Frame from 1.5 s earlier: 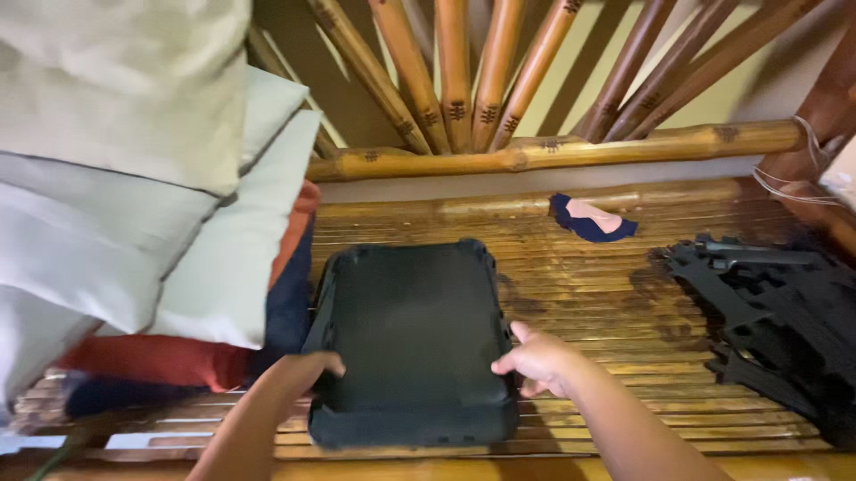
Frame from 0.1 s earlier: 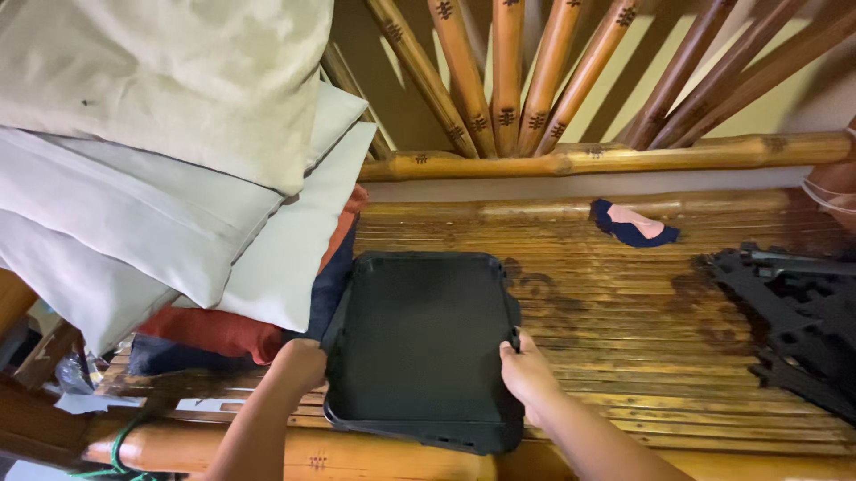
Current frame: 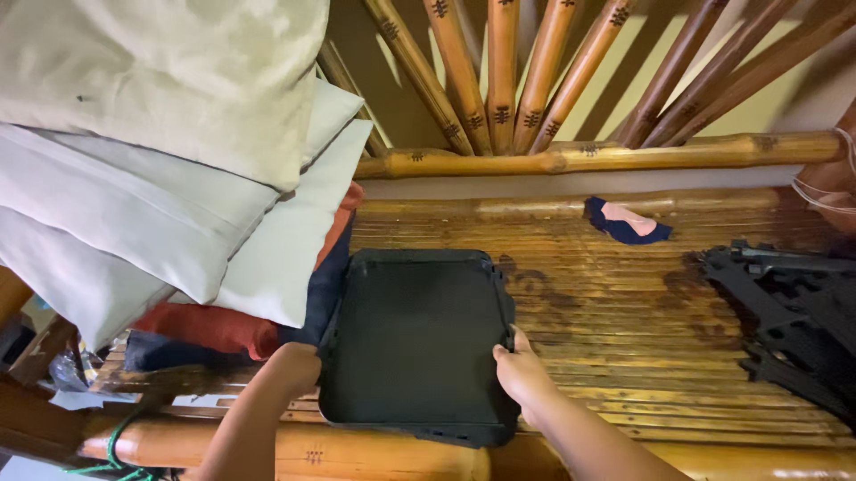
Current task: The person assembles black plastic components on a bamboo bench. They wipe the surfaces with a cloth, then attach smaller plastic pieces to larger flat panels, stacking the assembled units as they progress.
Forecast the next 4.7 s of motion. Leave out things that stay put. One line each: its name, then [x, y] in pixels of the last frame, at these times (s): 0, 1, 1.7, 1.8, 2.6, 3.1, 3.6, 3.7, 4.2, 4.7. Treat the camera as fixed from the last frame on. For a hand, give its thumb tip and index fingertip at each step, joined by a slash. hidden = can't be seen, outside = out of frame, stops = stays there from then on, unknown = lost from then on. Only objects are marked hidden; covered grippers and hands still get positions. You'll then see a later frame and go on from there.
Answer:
cracked black plastic panel: [415, 339] [424, 344] [424, 344] [424, 344] [424, 344] [424, 344] [424, 344] [424, 344] [421, 358] [378, 232]
bundle of black plastic panels: hidden outside outside outside outside outside outside outside [843, 236] outside
left hand: [311, 380]/[305, 380] [694, 417]/[679, 374] outside outside outside outside outside [817, 429]/[760, 373] [468, 471]/[468, 455] [347, 296]/[319, 291]
right hand: [496, 344]/[502, 326] [738, 394]/[763, 326] outside outside outside outside outside outside [830, 280]/[792, 271] outside/[823, 314]

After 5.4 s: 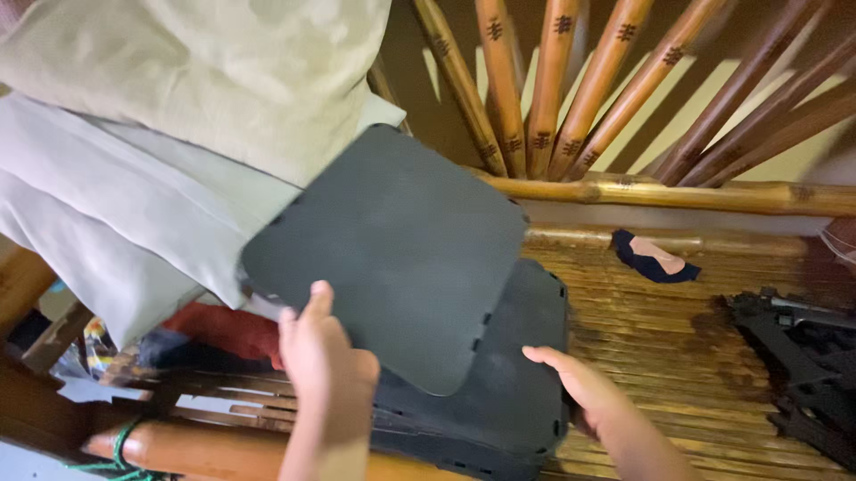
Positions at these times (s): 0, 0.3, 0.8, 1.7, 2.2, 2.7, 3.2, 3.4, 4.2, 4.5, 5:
pink and navy cloth: [655, 257] [655, 257] [655, 257] [655, 257] [655, 257] [655, 257] [655, 257] [647, 260] [621, 339] [604, 375] [537, 336]
cracked black plastic panel: [388, 257] [452, 287] [483, 330] [473, 329] [466, 337] [446, 323] [440, 315] [438, 314] [461, 306] [448, 291] [429, 301]
stack of black plastic panels: [448, 457] [448, 457] [448, 457] [448, 457] [466, 424] hidden hidden hidden [481, 423] stops
bundle of black plastic panels: [488, 367] [432, 402] [432, 402] [432, 402] [468, 409] [380, 271] [450, 395] stops
left hand: [317, 283]/[303, 287] [376, 303]/[369, 289] [333, 324]/[337, 322] [380, 324]/[357, 349] [384, 344]/[374, 374] [385, 338]/[325, 308] [392, 344]/[339, 311] [393, 343]/[338, 309] [395, 325]/[364, 293] [394, 343]/[355, 309] [367, 331]/[338, 329]
right hand: [527, 350]/[515, 366] [572, 319]/[558, 330] [553, 341]/[548, 341] [547, 338]/[563, 302] [551, 360]/[545, 385] [537, 322]/[541, 339] [624, 290]/[637, 286] [631, 293]/[653, 281] [671, 310]/[662, 308] [621, 356]/[619, 345] [529, 358]/[524, 335]

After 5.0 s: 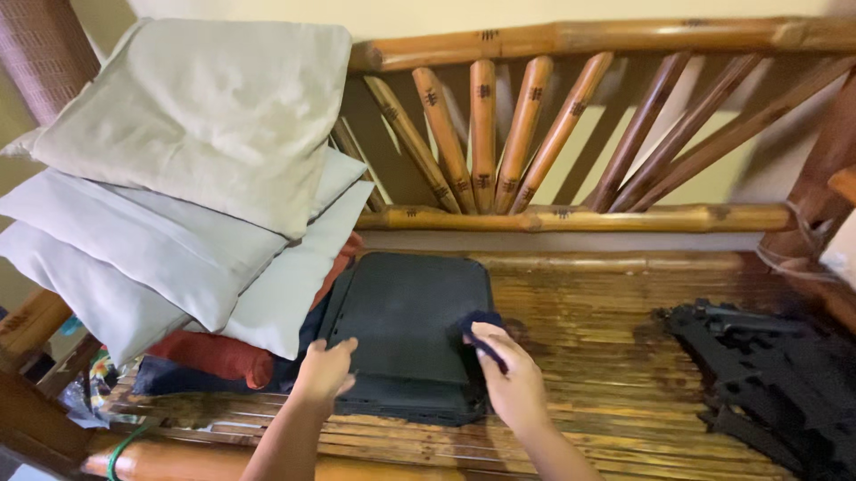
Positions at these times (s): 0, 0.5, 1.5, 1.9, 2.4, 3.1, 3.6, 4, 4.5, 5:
pink and navy cloth: [483, 333] [479, 325] [579, 310] [568, 302] [460, 331] [500, 367] [411, 323] [532, 367] [485, 281] [465, 301]
cracked black plastic panel: [408, 317] [406, 303] [525, 254] [518, 252] [386, 336] [403, 305] stops
black plastic panel: hidden hidden [415, 332] [360, 245] [396, 262] [419, 285] [480, 328] [472, 334] [517, 325] [542, 331]
left hand: [351, 342]/[328, 344] [350, 335]/[358, 337] [357, 348]/[327, 356] [279, 283]/[279, 299] [298, 295]/[304, 303] [319, 294]/[326, 307] [399, 317]/[437, 320] [406, 324]/[410, 353] [466, 346]/[472, 354] [480, 366]/[484, 353]
right hand: [483, 353]/[479, 335] [480, 354]/[477, 336] [577, 313]/[590, 314] [571, 319]/[579, 308] [473, 380]/[463, 329] [505, 346]/[529, 315] [411, 369]/[412, 324] [514, 368]/[524, 353] [479, 324]/[486, 289] [458, 334]/[461, 312]

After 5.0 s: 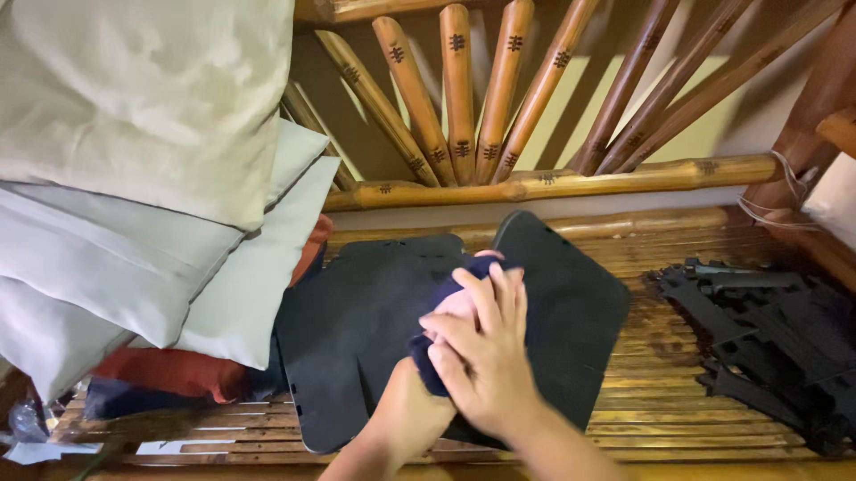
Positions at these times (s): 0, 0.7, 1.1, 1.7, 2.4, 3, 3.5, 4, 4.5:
pink and navy cloth: [457, 314] [614, 275] [603, 288] [601, 301] [576, 327] [520, 349] [642, 297] [663, 278] hidden
black plastic panel: [542, 327] [543, 347] [521, 342] [515, 341] [465, 297] [434, 299] [426, 286] [505, 330] [571, 349]
left hand: [472, 374]/[476, 357] [489, 397]/[483, 391] [474, 391]/[475, 384] [464, 386]/[465, 374] [397, 327]/[410, 354] [358, 336]/[383, 354] [353, 317]/[369, 331] [431, 356]/[427, 385] [496, 400]/[481, 401]
right hand: [446, 343]/[448, 315] [627, 255]/[618, 260] [590, 292]/[588, 288] [558, 300]/[576, 284] [491, 340]/[509, 305] [428, 395]/[434, 349] [542, 303]/[560, 273] [596, 286]/[621, 272] [508, 320]/[499, 290]

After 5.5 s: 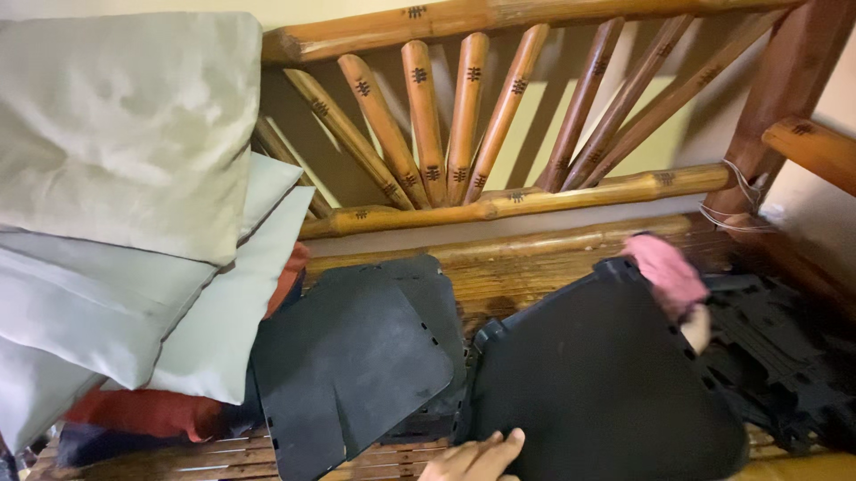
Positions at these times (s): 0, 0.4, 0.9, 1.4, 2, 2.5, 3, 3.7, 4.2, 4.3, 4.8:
pink and navy cloth: [665, 274] [567, 297] [475, 318] [377, 350] [377, 350] [377, 350] [377, 350] [377, 350] [377, 350] [377, 350] [378, 333]
black plastic panel: [602, 381] [581, 337] [370, 304] [201, 271] [332, 292] [494, 317] [555, 368] [559, 355] stops
black plastic connector piece: hidden hidden hidden hidden hidden hidden [652, 306] [647, 306] [651, 325] [647, 309] [602, 273]
left hand: [515, 463]/[506, 444] [502, 442]/[492, 439] [351, 348]/[350, 362] [200, 336]/[192, 354] [288, 338]/[288, 321] [437, 345]/[426, 326] [493, 399]/[473, 387] [488, 404]/[451, 379] [468, 340]/[447, 300] [457, 335]/[440, 296] [408, 358]/[383, 329]
right hand: [659, 277]/[623, 280] [552, 305]/[539, 303] [486, 315]/[485, 294] [420, 378]/[422, 316] [388, 422]/[402, 344] [620, 329]/[606, 331] [639, 383]/[645, 380] [657, 345]/[666, 325] [675, 363]/[683, 334] [673, 348]/[685, 319] [608, 305]/[628, 274]

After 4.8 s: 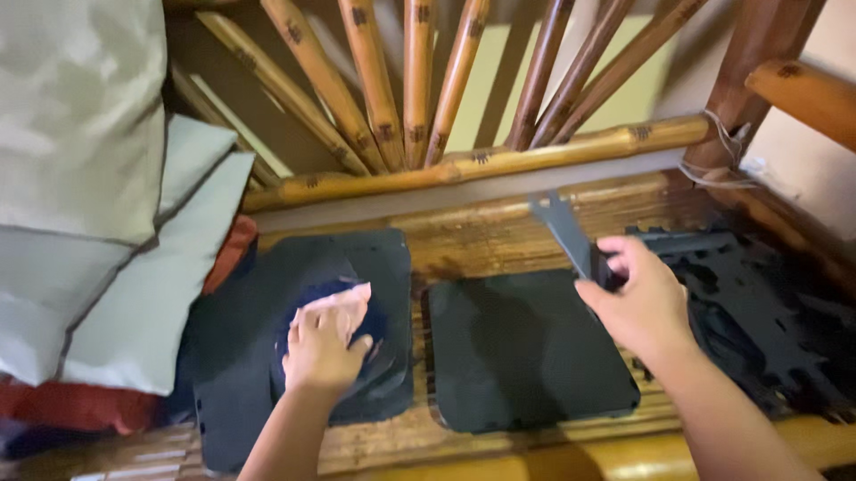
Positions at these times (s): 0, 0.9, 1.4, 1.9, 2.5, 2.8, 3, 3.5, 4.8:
pink and navy cloth: [332, 321] [430, 341] [385, 315] [477, 346] [427, 329] [409, 322] [407, 322] [402, 339] [456, 410]
black plastic connector piece: [578, 247] [457, 406] [448, 353] [486, 298] [452, 395] [429, 398] [427, 402] [456, 365] [559, 318]
left hand: [366, 345]/[339, 315] [437, 353]/[410, 322] [378, 315]/[395, 291] [491, 413]/[496, 362] [429, 352]/[420, 310] [404, 343]/[388, 306] [403, 333]/[402, 308] [389, 326]/[408, 322] [449, 429]/[447, 404]
right hand: [581, 285]/[605, 248] [441, 408]/[441, 385] [453, 372]/[444, 371] [529, 307]/[485, 320] [448, 376]/[440, 362] [426, 400]/[418, 385] [426, 412]/[420, 399] [463, 381]/[465, 368] [593, 294]/[588, 279]

